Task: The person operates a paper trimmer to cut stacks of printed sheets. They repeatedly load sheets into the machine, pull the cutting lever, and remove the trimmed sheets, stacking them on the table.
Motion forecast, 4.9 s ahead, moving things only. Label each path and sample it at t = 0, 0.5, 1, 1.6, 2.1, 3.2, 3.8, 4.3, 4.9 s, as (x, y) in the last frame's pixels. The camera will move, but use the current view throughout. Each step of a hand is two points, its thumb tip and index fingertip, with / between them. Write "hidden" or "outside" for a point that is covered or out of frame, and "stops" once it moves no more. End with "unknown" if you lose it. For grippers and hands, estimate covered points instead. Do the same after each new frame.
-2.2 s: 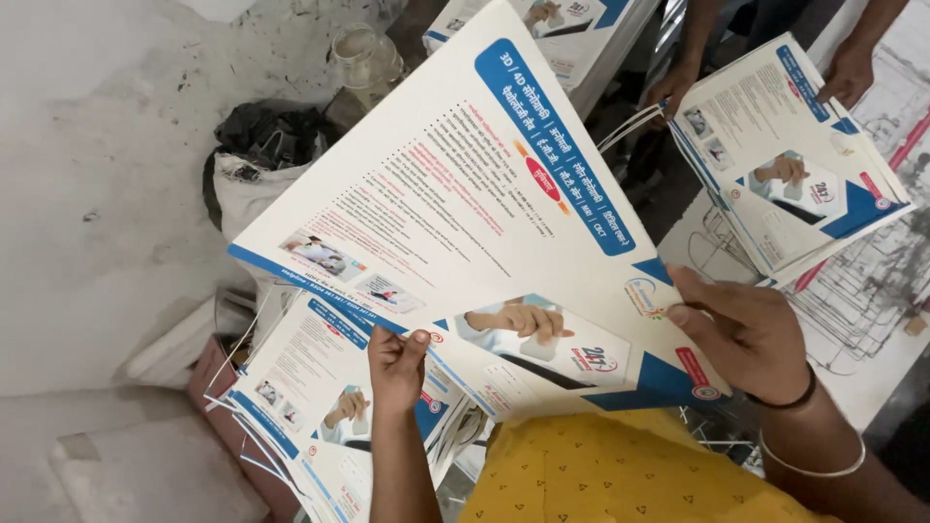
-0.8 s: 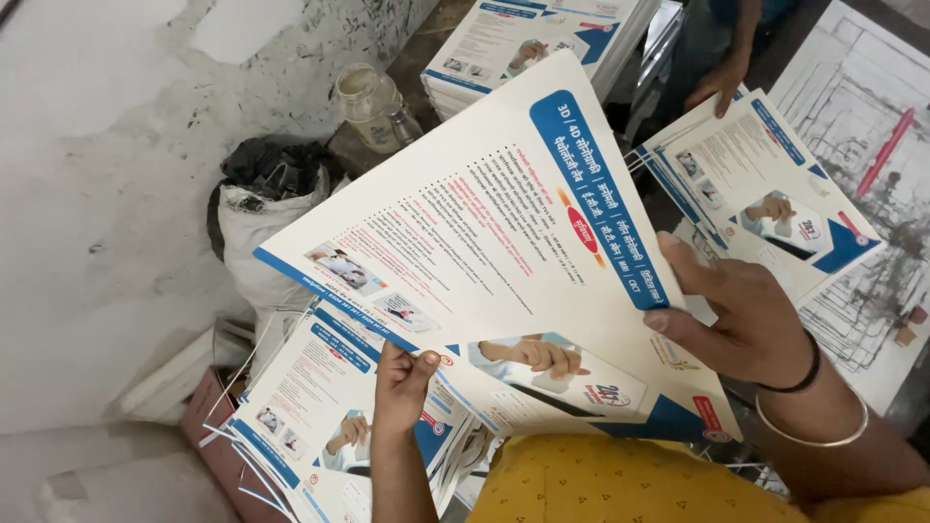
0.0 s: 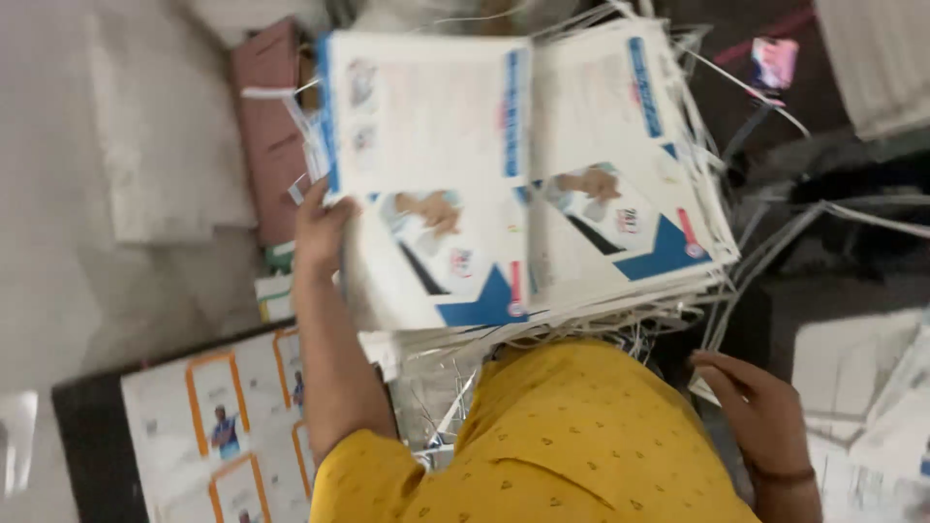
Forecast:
printed blue and white folder sheets: (433, 182) (401, 238) stops
left hand: (349, 210)/(331, 184) (500, 183)/(473, 143) (861, 335)/(877, 289) (926, 273)/(881, 215) outside (906, 308)/(914, 284) (724, 255)/(720, 246) (780, 290)/(770, 260) outside
right hand: (705, 373)/(702, 357) (793, 403)/(810, 381) (896, 443)/(898, 460) (911, 398)/(924, 409) outside outside outside unknown

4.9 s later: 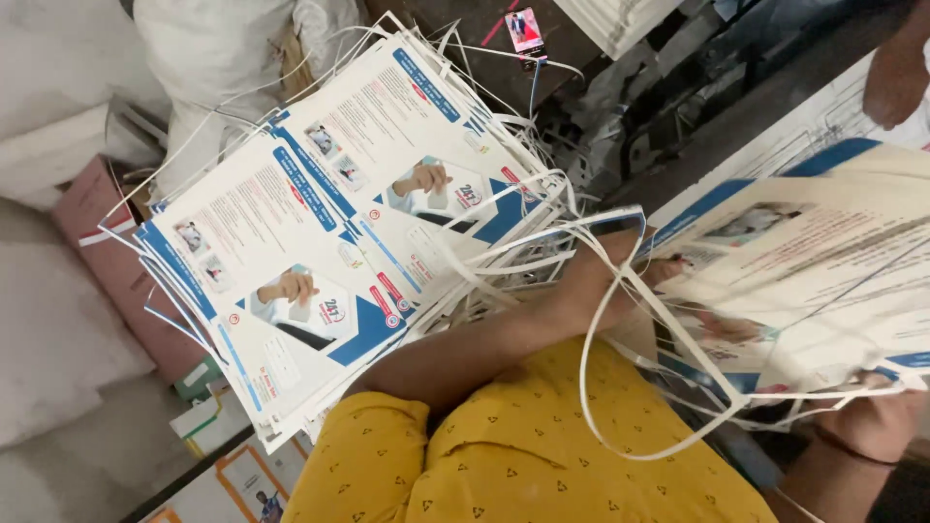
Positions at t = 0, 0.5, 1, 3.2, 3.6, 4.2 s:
bunch of printed folder sheets with trim edges: (785, 283) (855, 279) (885, 253) (827, 309) (757, 148) (749, 74)
left hand: (681, 282)/(682, 256) (741, 212)/(757, 157) (696, 208)/(697, 178) (682, 273)/(688, 253) (591, 185)/(594, 186) (538, 128)/(537, 110)
right hand: (872, 360)/(887, 322) (831, 291)/(850, 284) (848, 306)/(872, 291) unknown

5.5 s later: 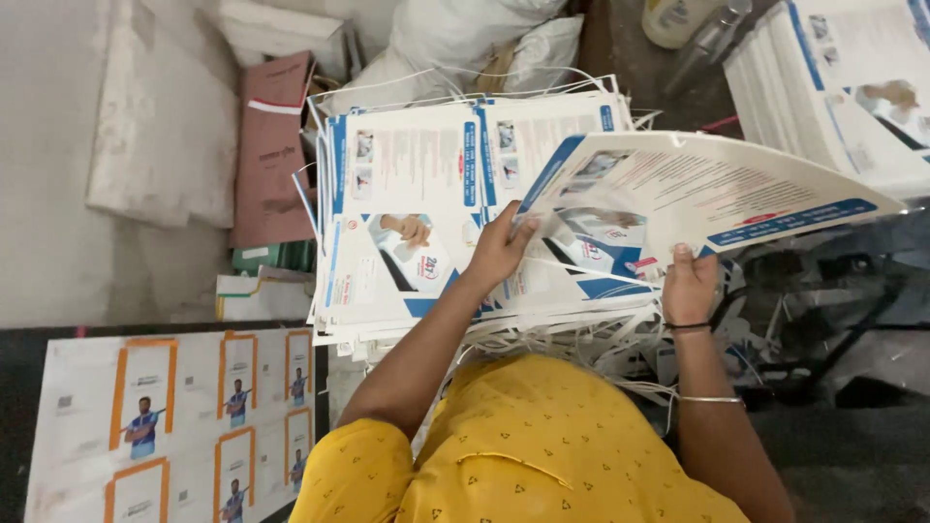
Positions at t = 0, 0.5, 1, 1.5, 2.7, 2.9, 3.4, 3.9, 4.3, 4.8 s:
bunch of printed folder sheets with trim edges: (683, 211) (748, 267) (782, 348) (750, 328) (554, 210) (552, 206) (544, 195) stops
left hand: (536, 226)/(531, 208) (591, 245)/(609, 234) (629, 270)/(669, 269) (627, 268)/(655, 261) (503, 233)/(482, 219) (490, 233)/(475, 214) (589, 264)/(579, 220) (585, 256)/(562, 212) (579, 256)/(557, 213) (577, 256)/(558, 215)
right hand: (680, 245)/(687, 226) (883, 343)/outside outside outside (624, 402)/(640, 381) (627, 408)/(642, 389) (642, 422)/(659, 409) (652, 458)/(671, 443) (655, 456)/(673, 446) (661, 461)/(681, 447)

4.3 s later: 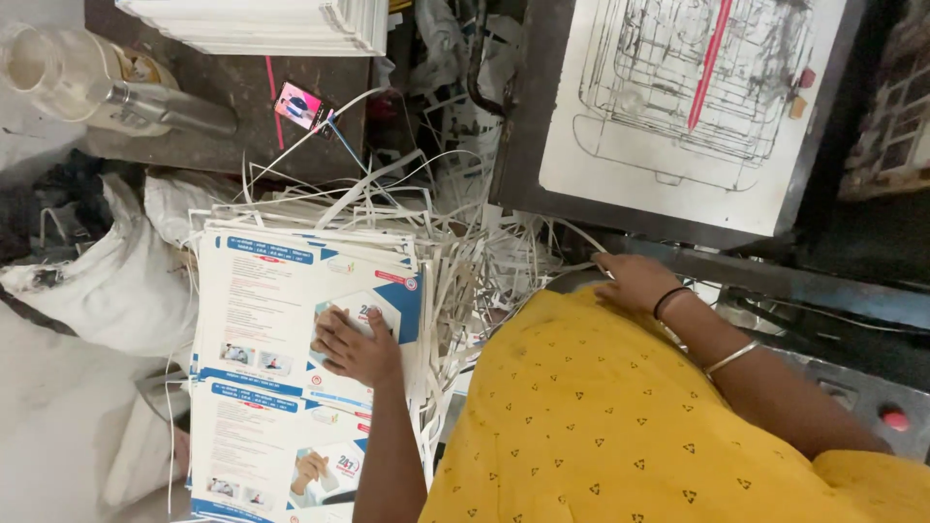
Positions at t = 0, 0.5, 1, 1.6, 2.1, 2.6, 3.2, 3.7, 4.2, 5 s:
right hand: (597, 293)/(598, 258) (605, 286)/(603, 250) (606, 300)/(604, 264) (601, 325)/(600, 304) (634, 358)/(649, 319) (661, 358)/(691, 320) (658, 364)/(687, 330) (650, 366)/(683, 335) (609, 365)/(630, 338) (537, 377)/(537, 371)

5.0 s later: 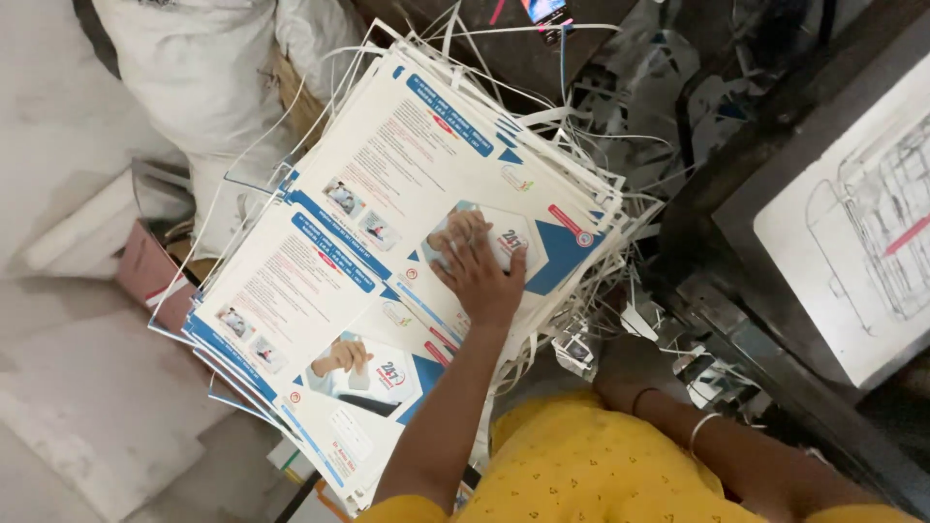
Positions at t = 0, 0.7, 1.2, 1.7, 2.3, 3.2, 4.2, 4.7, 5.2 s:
right hand: (600, 396)/(598, 390) (606, 394)/(600, 388) (587, 389)/(587, 383) (585, 372)/(587, 369) (577, 388)/(581, 387) (602, 384)/(608, 377) (598, 382)/(589, 377) (603, 354)/(602, 348) (610, 352)/(609, 347)

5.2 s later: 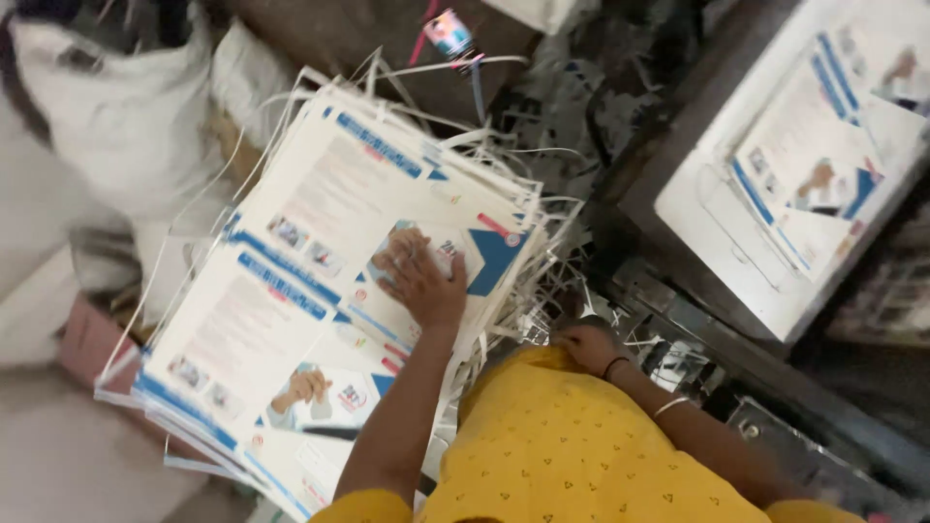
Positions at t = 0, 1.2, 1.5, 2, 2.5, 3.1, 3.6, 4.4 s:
left hand: (456, 257)/(410, 237) (459, 256)/(409, 237) (464, 259)/(416, 240) (464, 258)/(415, 237) (459, 255)/(411, 236) (539, 242)/(519, 213) (834, 219)/(800, 207) (835, 298)/(840, 302)
right hand: (560, 340)/(560, 336) (692, 403)/(703, 411) (699, 402)/(712, 415) (695, 391)/(715, 397) (679, 397)/(693, 410) (752, 364)/(753, 370) (757, 376)/(751, 375) (742, 370)/(741, 366)

